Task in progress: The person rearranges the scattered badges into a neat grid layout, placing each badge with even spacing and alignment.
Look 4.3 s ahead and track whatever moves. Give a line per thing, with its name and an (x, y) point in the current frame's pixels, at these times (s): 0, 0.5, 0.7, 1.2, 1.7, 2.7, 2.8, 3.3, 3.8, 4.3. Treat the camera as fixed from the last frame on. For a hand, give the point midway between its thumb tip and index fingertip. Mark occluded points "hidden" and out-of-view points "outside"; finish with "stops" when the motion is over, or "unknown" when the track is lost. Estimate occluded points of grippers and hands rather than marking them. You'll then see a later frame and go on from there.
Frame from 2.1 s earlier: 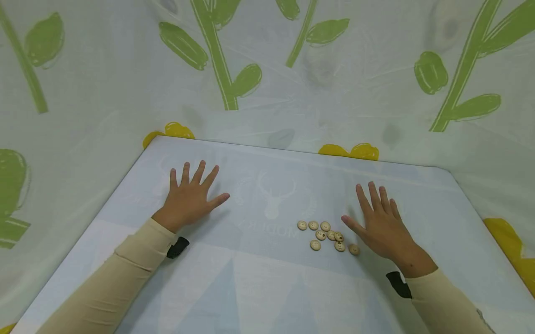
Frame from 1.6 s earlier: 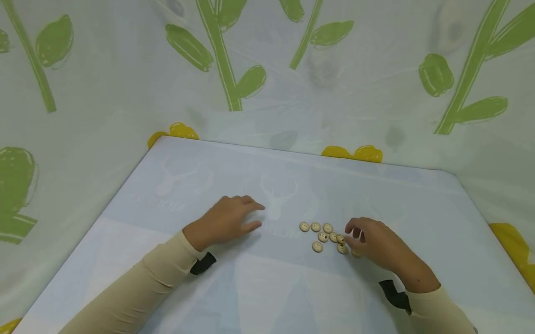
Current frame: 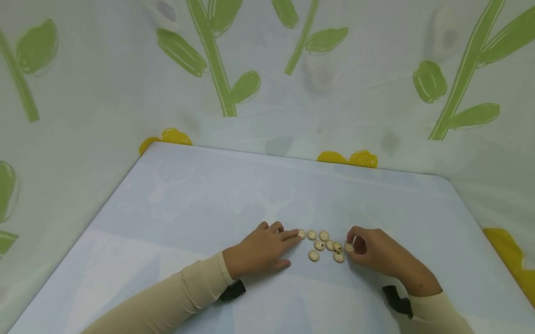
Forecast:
round wooden badge: (349, 248) (342, 228) (341, 225) (337, 225) (337, 226) (333, 222) stops
right hand: (347, 251) (341, 233) (339, 229) (335, 228) (335, 229) (331, 225) (331, 226) (331, 225) (330, 228) (324, 235)

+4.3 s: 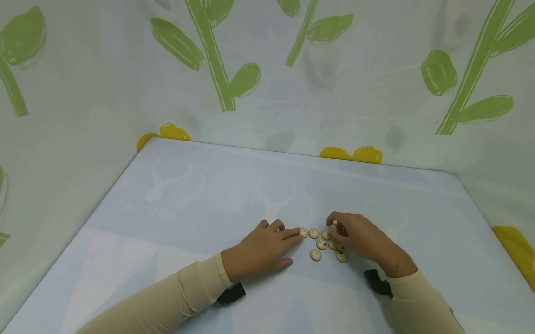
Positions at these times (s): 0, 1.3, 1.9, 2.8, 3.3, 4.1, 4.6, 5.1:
round wooden badge: (325, 235) (325, 235) (326, 236) (329, 231) (333, 227) (343, 224) stops
right hand: (327, 234) (324, 238) (324, 239) (326, 235) (331, 232) (341, 228) stops

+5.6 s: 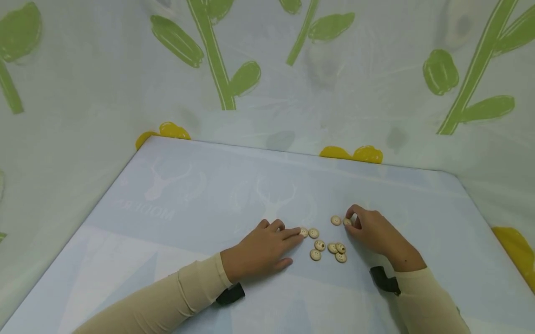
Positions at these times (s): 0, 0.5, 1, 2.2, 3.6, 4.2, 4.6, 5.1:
round wooden badge: (313, 233) (313, 233) (313, 233) (314, 233) (314, 230) (326, 224) (323, 221) (322, 218)
right hand: (345, 226) (344, 223) (333, 225) (312, 236) (314, 234) (325, 228) (323, 224) (323, 223)

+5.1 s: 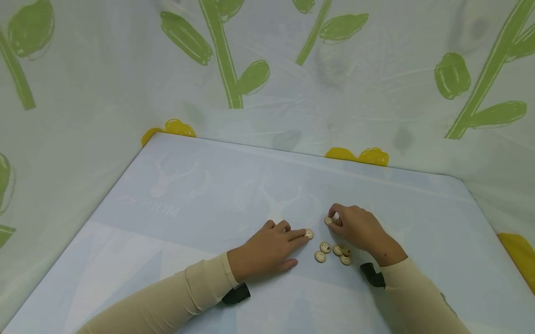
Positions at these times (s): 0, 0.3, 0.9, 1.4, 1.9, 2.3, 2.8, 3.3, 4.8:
right hand: (329, 225) (328, 224) (327, 224) (331, 228) (330, 240) (329, 245) (326, 247) (325, 250) (326, 245)

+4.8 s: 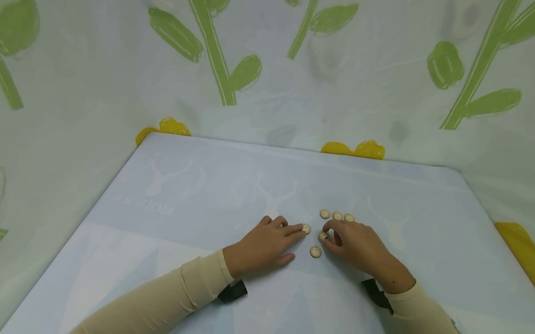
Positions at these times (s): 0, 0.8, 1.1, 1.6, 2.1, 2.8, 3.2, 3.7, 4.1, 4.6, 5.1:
round wooden badge with dark spot: (324, 236) (323, 228) stops
right hand: (322, 240) (323, 232) (322, 232) (323, 231) (324, 231) (332, 234) (341, 235) (342, 244) (341, 246) (340, 245) (339, 239)

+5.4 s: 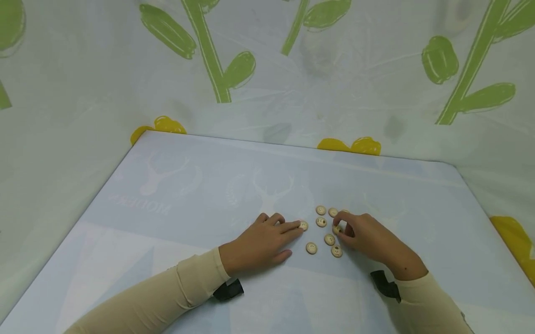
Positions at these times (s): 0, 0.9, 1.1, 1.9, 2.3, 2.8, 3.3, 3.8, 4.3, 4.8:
round wooden badge: (329, 239) (329, 239) (329, 239) (329, 239) (329, 239) (329, 239) (329, 240) (330, 237) (337, 233) (343, 228)
right hand: (335, 234) (331, 228) (331, 227) (330, 232) (326, 240) (327, 242) (328, 243) (329, 240) (336, 235) (342, 231)

